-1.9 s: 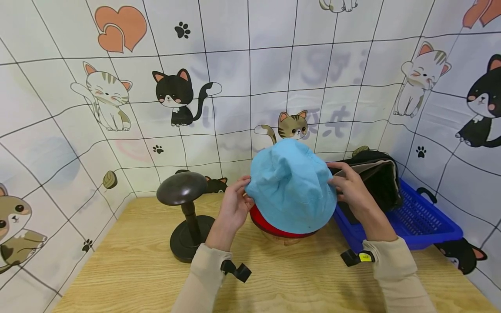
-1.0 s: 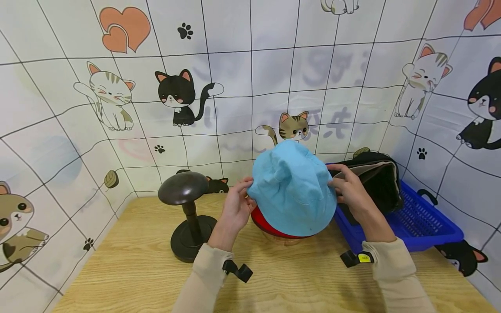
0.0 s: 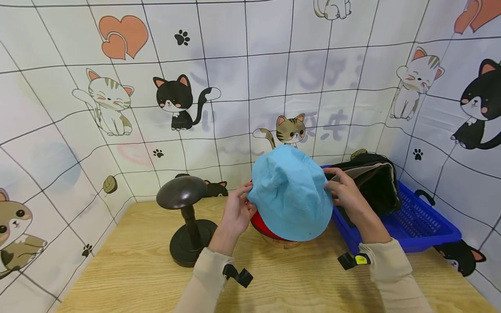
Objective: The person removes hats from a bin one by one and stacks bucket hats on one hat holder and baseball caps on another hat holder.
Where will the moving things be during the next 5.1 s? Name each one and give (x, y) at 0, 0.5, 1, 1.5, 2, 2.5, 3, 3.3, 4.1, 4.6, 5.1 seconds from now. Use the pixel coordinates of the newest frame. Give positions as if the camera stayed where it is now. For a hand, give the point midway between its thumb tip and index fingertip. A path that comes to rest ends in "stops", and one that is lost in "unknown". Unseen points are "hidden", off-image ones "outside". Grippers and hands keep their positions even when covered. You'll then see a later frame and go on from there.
light blue bucket hat: (290, 192) (290, 192) (290, 190) (289, 190) (290, 192) (291, 189) (293, 181) (292, 185) (291, 193) stops
left hand: (254, 185) (254, 185) (251, 183) (251, 183) (253, 185) (252, 182) (250, 175) (254, 179) (256, 187) (256, 188) (245, 185)

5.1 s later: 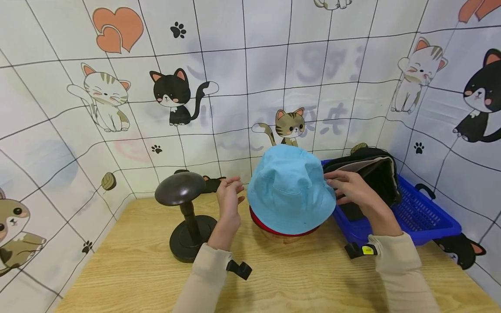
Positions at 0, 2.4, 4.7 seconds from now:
left hand: (244, 180) (349, 224) (346, 213)
right hand: (329, 178) (389, 185) unknown

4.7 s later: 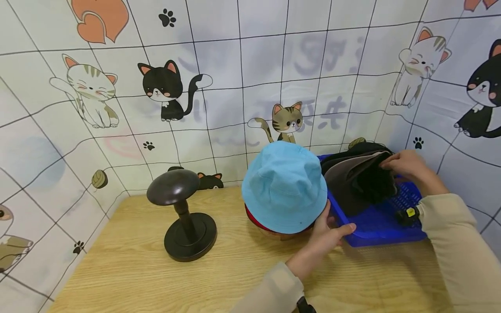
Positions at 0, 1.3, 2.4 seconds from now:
brown baseball cap with white lettering: hidden (380, 168) (320, 193)
left hand: (345, 211) (345, 211) (297, 216)

